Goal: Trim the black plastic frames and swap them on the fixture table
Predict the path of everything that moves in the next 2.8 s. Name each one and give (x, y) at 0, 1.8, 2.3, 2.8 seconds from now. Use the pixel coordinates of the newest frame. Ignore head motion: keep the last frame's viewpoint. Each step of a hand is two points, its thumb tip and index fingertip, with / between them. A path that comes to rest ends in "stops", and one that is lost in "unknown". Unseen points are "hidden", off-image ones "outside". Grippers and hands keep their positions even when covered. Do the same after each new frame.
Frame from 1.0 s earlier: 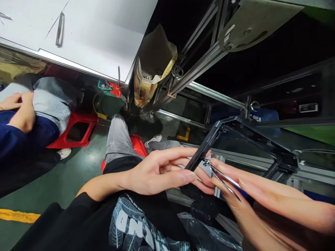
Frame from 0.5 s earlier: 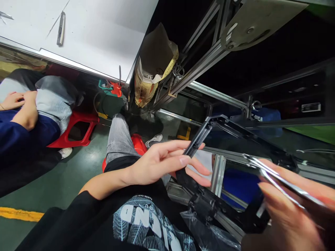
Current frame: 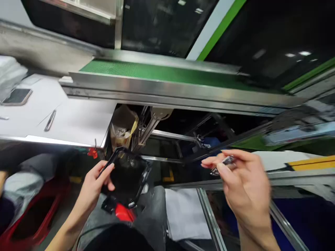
black plastic frame: (126, 180) (155, 219) (158, 221) (163, 205)
left hand: (116, 166)/(113, 174) (148, 201)/(140, 186) (146, 204)/(143, 193) (130, 186)/(126, 183)
right hand: (213, 163)/(224, 153) (152, 188)/(147, 177) (145, 202)/(150, 205) unknown

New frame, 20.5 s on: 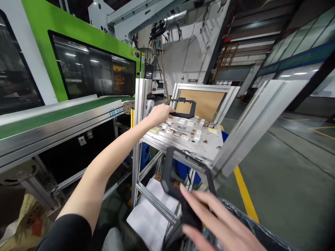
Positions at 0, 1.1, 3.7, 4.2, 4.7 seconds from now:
black plastic frame: (182, 107) (195, 104) hidden hidden hidden
left hand: (171, 116)/(173, 115) (189, 109)/(189, 108) outside unknown

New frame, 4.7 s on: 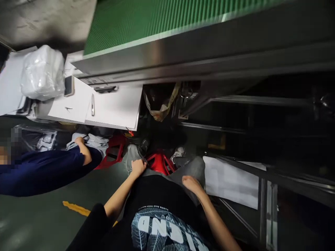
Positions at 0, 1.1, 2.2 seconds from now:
left hand: (145, 162)/(143, 164) (141, 147)/(138, 144) (139, 150)/(134, 143)

